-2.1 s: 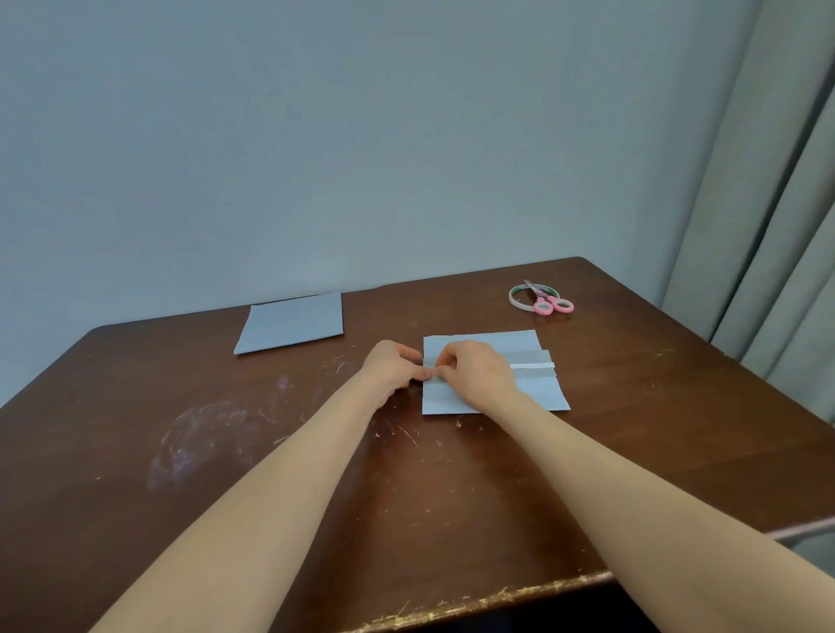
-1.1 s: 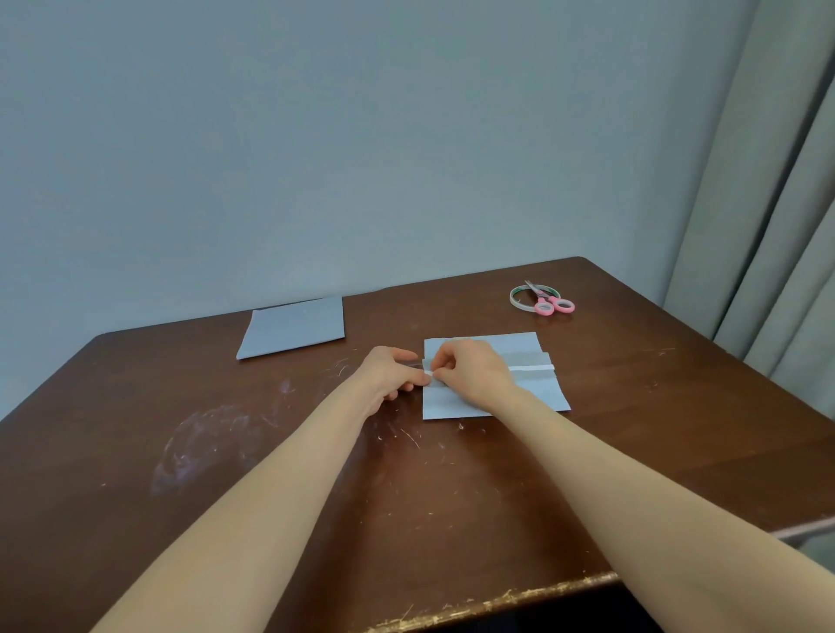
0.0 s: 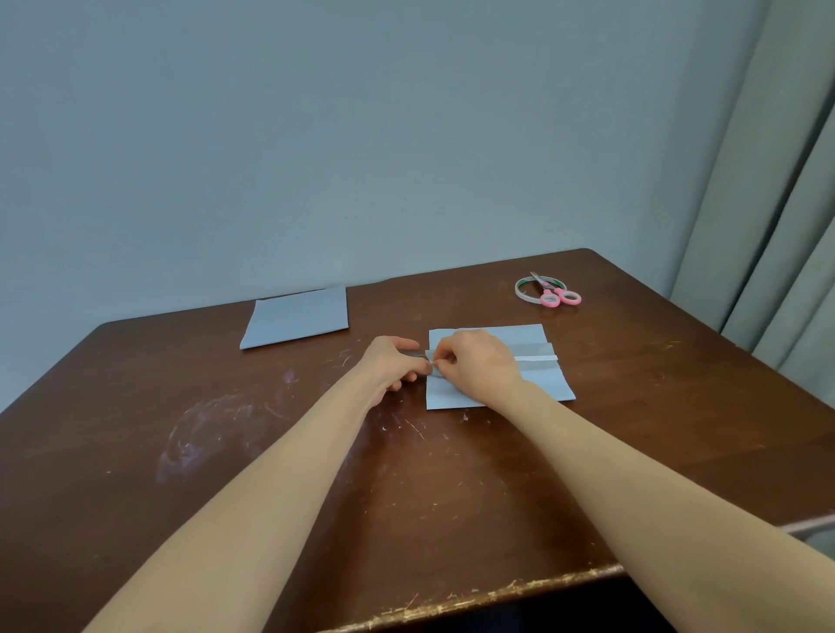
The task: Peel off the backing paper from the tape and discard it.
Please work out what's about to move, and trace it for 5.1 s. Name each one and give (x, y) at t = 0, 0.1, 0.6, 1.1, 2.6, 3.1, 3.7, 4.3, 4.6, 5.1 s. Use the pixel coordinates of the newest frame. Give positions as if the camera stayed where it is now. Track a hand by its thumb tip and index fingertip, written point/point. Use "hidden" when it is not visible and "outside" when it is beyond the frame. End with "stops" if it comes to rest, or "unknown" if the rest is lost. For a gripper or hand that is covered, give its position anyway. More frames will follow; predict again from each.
left hand: (428, 371)/(419, 347) (430, 371)/(420, 348) (435, 366)/(422, 346) (440, 364)/(426, 343) (432, 372)/(427, 367) stops
right hand: (440, 350)/(435, 356) (440, 351)/(436, 358) (445, 356)/(436, 362) (444, 358)/(436, 360) (447, 355)/(442, 357) (436, 353)/(435, 355) (437, 353)/(435, 357) (447, 351)/(440, 360) (473, 338)/(464, 345) (538, 322)/(530, 327)

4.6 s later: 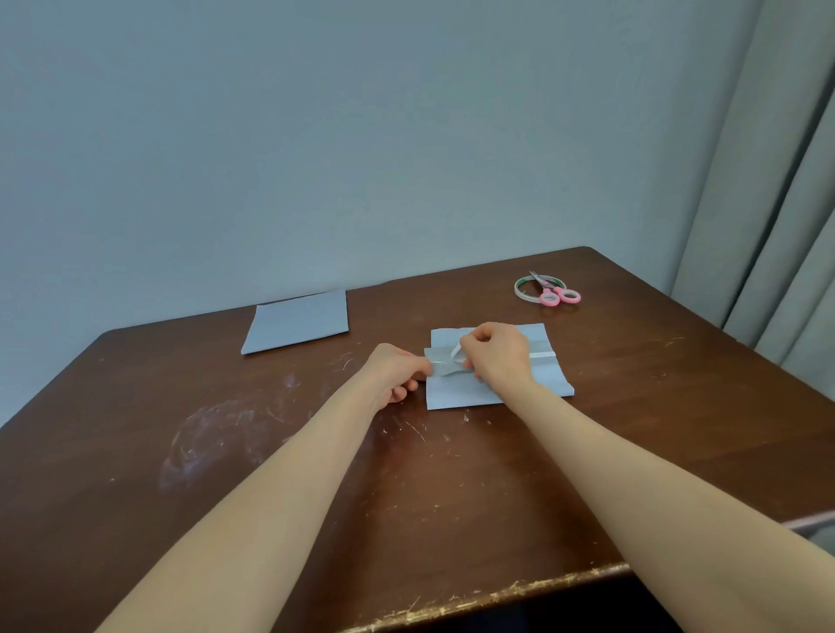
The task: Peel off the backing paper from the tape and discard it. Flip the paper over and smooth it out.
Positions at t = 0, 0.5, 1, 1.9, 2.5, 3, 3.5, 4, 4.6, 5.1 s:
white tape backing strip: (493, 358) (491, 346) (587, 330) (652, 366) outside outside outside hidden hidden hidden
left hand: (429, 373)/(428, 367) (428, 374)/(426, 373) (427, 376)/(421, 376) (574, 342)/(582, 330) outside outside outside outside outside (697, 376)/(725, 370)
right hand: (473, 339)/(464, 346) (538, 321)/(529, 327) (649, 300)/(636, 297) (682, 358)/(685, 349) outside outside outside outside outside (790, 365)/(780, 356)

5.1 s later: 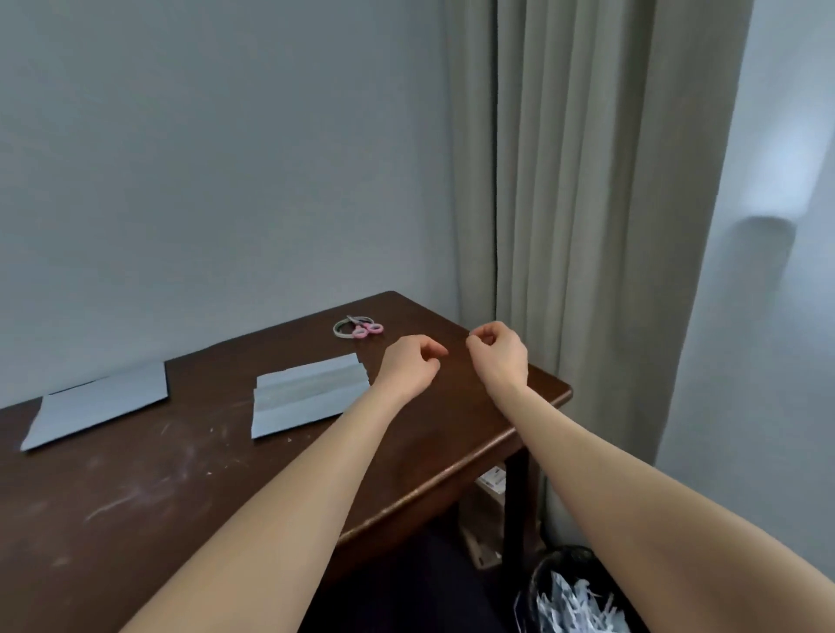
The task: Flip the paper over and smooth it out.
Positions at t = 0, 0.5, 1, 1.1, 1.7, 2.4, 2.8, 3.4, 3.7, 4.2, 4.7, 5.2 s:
left hand: (432, 358)/(448, 351) (265, 367)/(290, 362) (231, 387)/(242, 379) (228, 390)/(242, 379) (249, 377)/(248, 379) (256, 387)/(238, 379) (264, 390)/(241, 383) (262, 393)/(236, 385) (261, 394)/(237, 385) (250, 396)/(234, 384) (248, 393)/(230, 380) (249, 396)/(242, 386)
right hand: (475, 338)/(471, 335) (380, 358)/(371, 354) (376, 354)/(355, 355) (375, 357)/(355, 354) (350, 348)/(353, 350) (346, 345)/(351, 358) (347, 350)/(353, 360) (345, 353)/(351, 362) (346, 352)/(353, 359) (345, 350)/(352, 353) stops

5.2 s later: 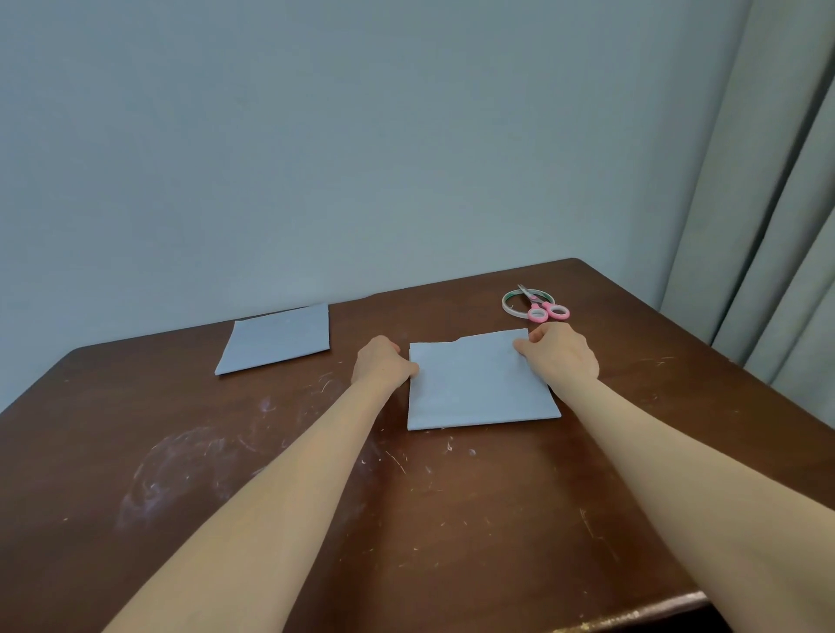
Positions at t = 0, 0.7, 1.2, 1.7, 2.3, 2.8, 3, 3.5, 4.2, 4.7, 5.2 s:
left hand: (409, 372)/(404, 360) (414, 365)/(406, 367) (418, 353)/(411, 357) (413, 350)/(409, 354) (414, 343)/(410, 349) (418, 348)/(411, 353) (417, 346)/(412, 352) (421, 346)/(413, 353) (432, 343)/(419, 350) (413, 351)/(406, 355) (413, 362)/(402, 369)

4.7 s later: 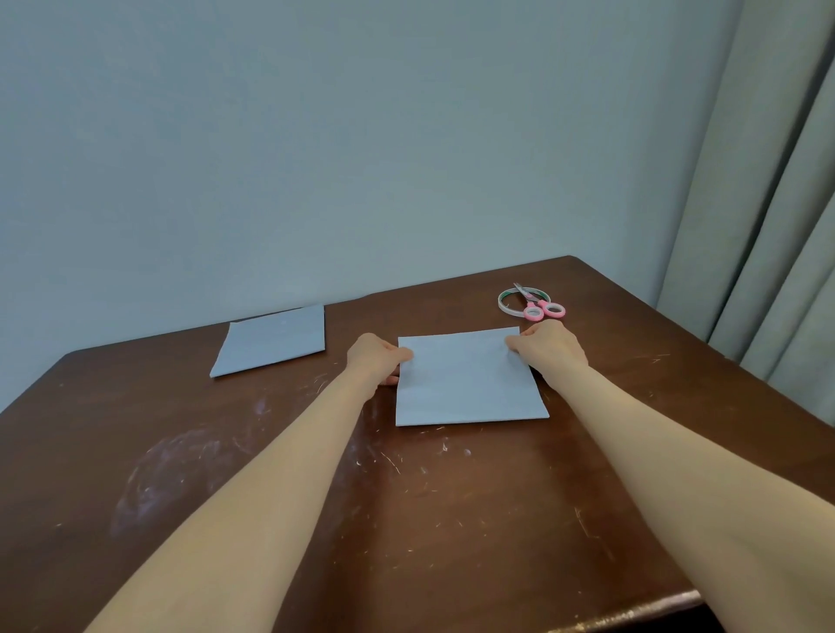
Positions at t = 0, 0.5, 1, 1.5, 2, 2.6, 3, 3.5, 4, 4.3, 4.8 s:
folded light blue-gray paper: (466, 377) (465, 379) (465, 382) (463, 381) (463, 377) (461, 383) (455, 385) (453, 384) (454, 385) (453, 384) (446, 385)
left hand: (408, 351)/(402, 355) (408, 362)/(397, 370) (412, 367)/(398, 373) (419, 367)/(398, 371) (406, 357)/(395, 364) (400, 355)/(389, 372) (396, 351)/(382, 372) (359, 349)/(354, 364) (461, 396)/(424, 353) (452, 369)/(427, 336) (465, 376)/(460, 344)
right hand: (515, 340)/(523, 353) (517, 340)/(525, 352) (513, 341)/(524, 352) (511, 342)/(523, 354) (499, 331)/(506, 337) (499, 340)/(513, 351) (493, 342)/(510, 350) (491, 341)/(509, 353) (495, 343)/(508, 356) (497, 344)/(506, 355) (493, 340)/(504, 348)

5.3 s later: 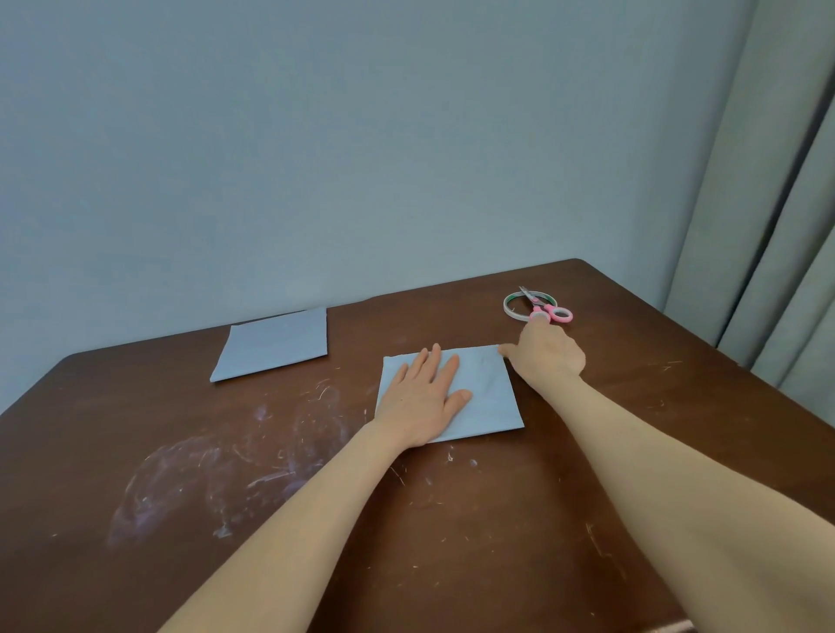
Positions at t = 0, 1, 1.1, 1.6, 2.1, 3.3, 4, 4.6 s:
folded light blue-gray paper: (446, 394) (463, 388) stops
left hand: (465, 388)/(455, 350) (465, 374)/(457, 338) (460, 383)/(447, 347) (412, 373)/(406, 362) (422, 385)/(416, 359) (409, 384)/(410, 357) stops
right hand: (508, 341)/(534, 334) (445, 361)/(453, 338) (442, 370)/(449, 348) (453, 374)/(463, 344) (433, 369)/(430, 348) (467, 375)/(494, 344) (403, 372)/(405, 352) (461, 372)/(472, 345)

